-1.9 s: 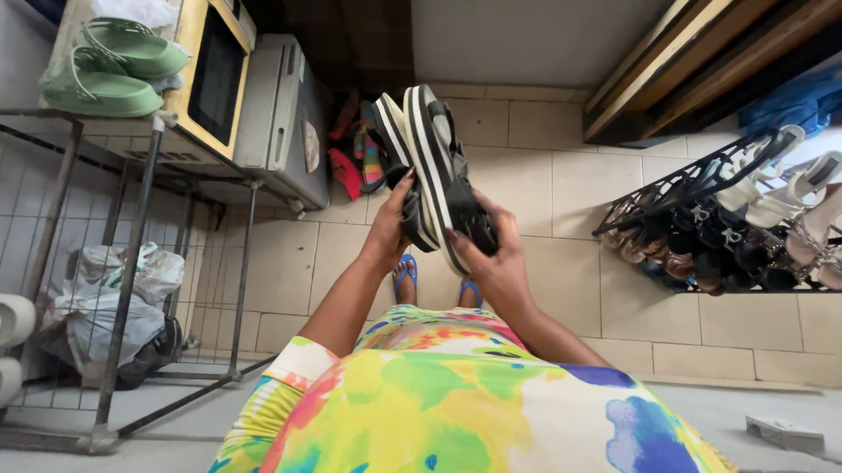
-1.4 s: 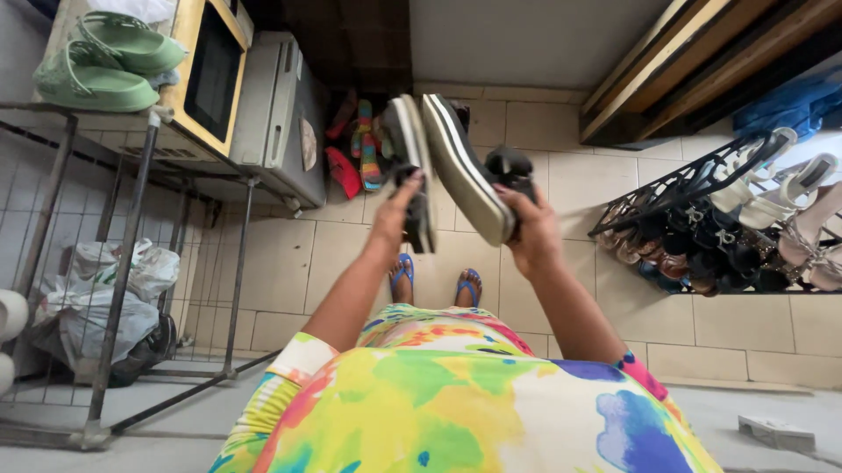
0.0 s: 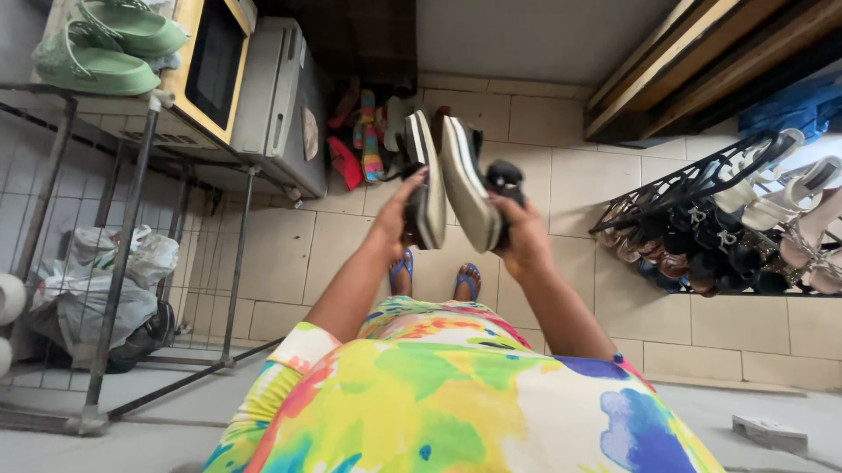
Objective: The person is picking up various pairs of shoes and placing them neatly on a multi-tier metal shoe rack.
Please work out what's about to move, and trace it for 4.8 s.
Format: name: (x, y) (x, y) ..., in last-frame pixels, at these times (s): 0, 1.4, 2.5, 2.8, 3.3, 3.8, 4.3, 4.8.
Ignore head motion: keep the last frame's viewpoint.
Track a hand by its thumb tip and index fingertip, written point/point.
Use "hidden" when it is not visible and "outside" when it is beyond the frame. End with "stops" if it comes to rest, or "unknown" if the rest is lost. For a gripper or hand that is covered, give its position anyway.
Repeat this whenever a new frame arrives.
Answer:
black sandal with white-striped sole: (424, 177) (367, 166) (348, 108) (319, 75) (281, 66) (297, 72) (304, 110) (303, 187)
black sandal with white-striped sole: (475, 184) (481, 178) (439, 51) (422, 50) (376, 44) (402, 58) (518, 147) (455, 169)
left hand: (417, 176)/(431, 178) (342, 163)/(378, 160) (325, 84)/(361, 98) (291, 46)/(335, 53) (265, 32)/(304, 45) (276, 41)/(319, 50) (298, 91)/(327, 110) (317, 191)/(332, 209)
right hand: (495, 200)/(495, 189) (534, 209)/(518, 199) (455, 97)/(463, 88) (442, 108)/(452, 100) (418, 131)/(416, 85) (448, 128)/(445, 86) (541, 154)/(539, 155) (481, 163)/(471, 171)

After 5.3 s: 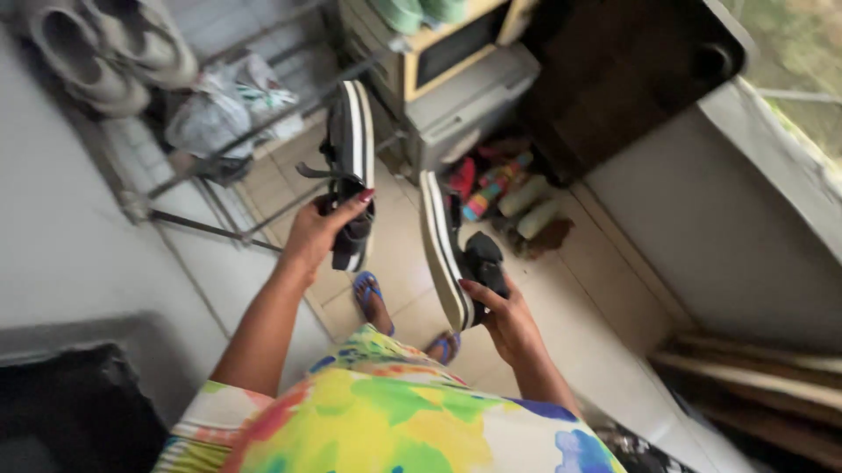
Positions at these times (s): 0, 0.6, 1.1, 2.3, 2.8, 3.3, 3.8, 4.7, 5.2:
black sandal with white-striped sole: (350, 171) (165, 102) (159, 52) outside outside outside outside outside outside
black sandal with white-striped sole: (457, 252) (311, 118) (274, 43) outside outside outside stops
left hand: (362, 201)/(360, 207) (230, 144)/(243, 155) (212, 100)/(217, 124) (161, 26)/(166, 56) (152, 13)/(149, 35) outside/(154, 18) outside/(158, 8) (159, 83)/(138, 88) (158, 83)/(142, 90)
right hand: (468, 284)/(471, 265) (316, 141)/(319, 133) (275, 65)/(289, 46) outside outside (239, 24)/outside (227, 35)/(230, 10) (232, 22)/(229, 13) (235, 31)/(232, 26)

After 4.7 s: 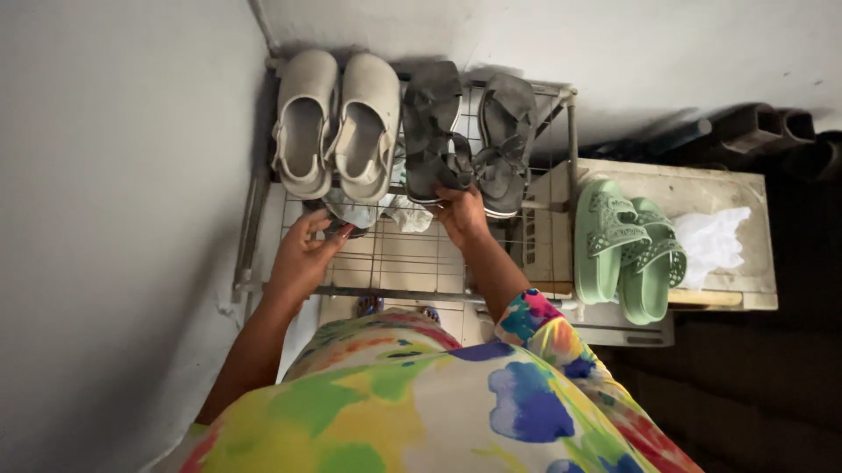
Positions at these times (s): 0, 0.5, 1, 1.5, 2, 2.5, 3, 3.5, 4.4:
black sandal with white-striped sole: (505, 145) (505, 145) (505, 145) (506, 143) (504, 138) (507, 141) (489, 138) (490, 133) (485, 131)
left hand: (342, 237)/(323, 213) (342, 238)/(325, 217) (363, 234)/(343, 217) (433, 230)/(424, 205) (446, 211)/(455, 168) (436, 177)/(425, 170) (431, 168)/(413, 169) (436, 177)/(422, 175) (426, 184)/(475, 203)
right hand: (441, 190)/(443, 174) (437, 189)/(437, 176) (426, 193)/(438, 192) (496, 203)/(541, 177) (477, 200)/(518, 154) (484, 189)/(521, 161) (500, 188)/(508, 157) (489, 190)/(493, 153) (442, 227)/(444, 191)

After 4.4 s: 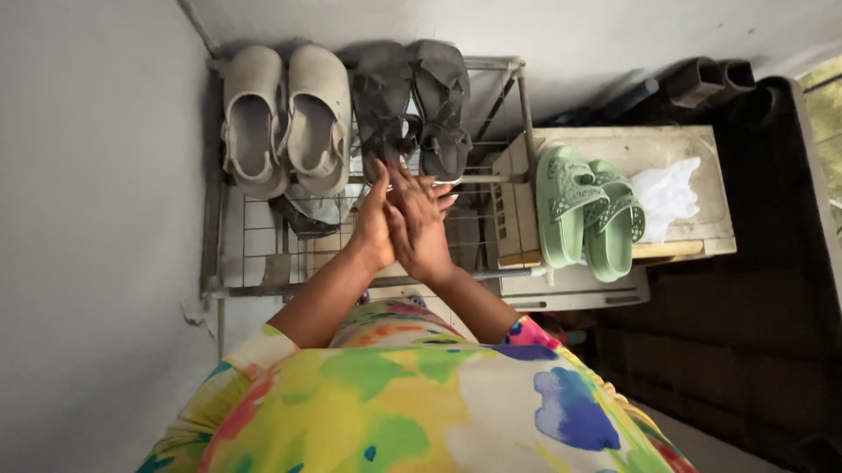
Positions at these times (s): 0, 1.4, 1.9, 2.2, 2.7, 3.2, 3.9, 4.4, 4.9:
left hand: (377, 165)/(430, 179) (344, 232)/(342, 223) (318, 263)/(319, 253) (282, 276)/(284, 264) (266, 316)/(275, 314) (270, 269)/(275, 261) (252, 188)/(252, 198) (256, 180)/(261, 186) (262, 180)/(268, 185)
right hand: (396, 206)/(393, 169) (542, 244)/(531, 257) (479, 247)/(477, 255) (473, 267)/(471, 280) (422, 332)/(414, 353) (365, 288)/(365, 288) (347, 227)/(350, 232) (291, 206)/(290, 204) (269, 191)/(268, 188)

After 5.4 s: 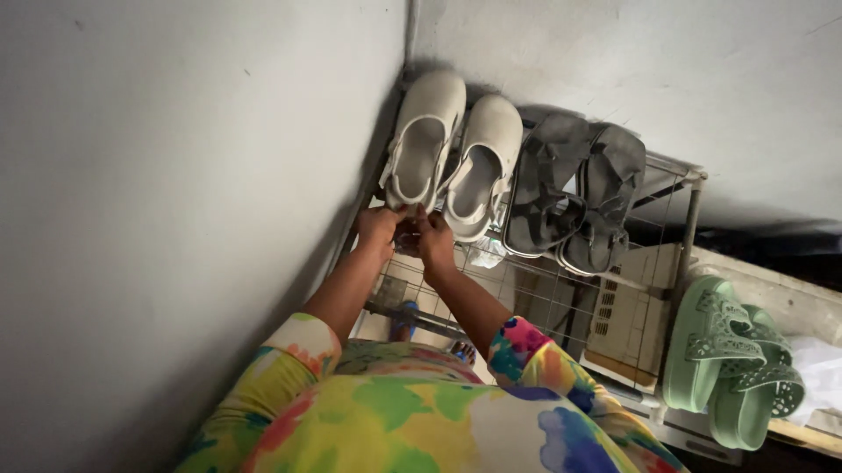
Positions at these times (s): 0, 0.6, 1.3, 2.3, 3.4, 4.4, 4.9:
left hand: (405, 207)/(407, 208) (399, 196)/(394, 196) (408, 214)/(407, 218) (455, 237)/(458, 232) (450, 231)/(448, 215) (505, 255)/(502, 253) (515, 253)/(509, 247)
right hand: (421, 205)/(410, 216) (413, 198)/(401, 211) (452, 218)/(451, 219) (458, 216)/(474, 215) (453, 209)/(470, 206) (550, 222)/(571, 199) (542, 206)/(557, 190)

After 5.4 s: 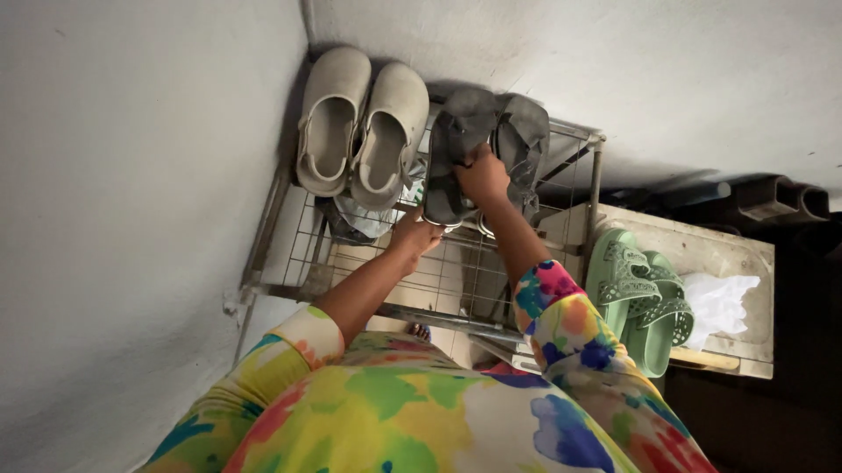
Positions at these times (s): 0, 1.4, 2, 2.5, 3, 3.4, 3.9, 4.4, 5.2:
black sandal with white-striped sole: (521, 159) (521, 159) (514, 165) (507, 166) (501, 161) (498, 161) stops
left hand: (444, 229)/(439, 208) (434, 225)/(427, 202) (431, 247)/(425, 238) (499, 244)/(477, 206) (505, 243)/(491, 207) (496, 243)/(480, 208) (412, 261)/(414, 250) (429, 292)/(425, 280) outside/(482, 449)
right hand: (456, 169)/(473, 159) (453, 162)/(467, 157) (509, 171)/(518, 166) (528, 183)/(535, 180) (524, 180)/(531, 169) (530, 185)/(536, 171) (574, 242)/(571, 242) (617, 313)/(605, 328) (491, 465)/(460, 431)

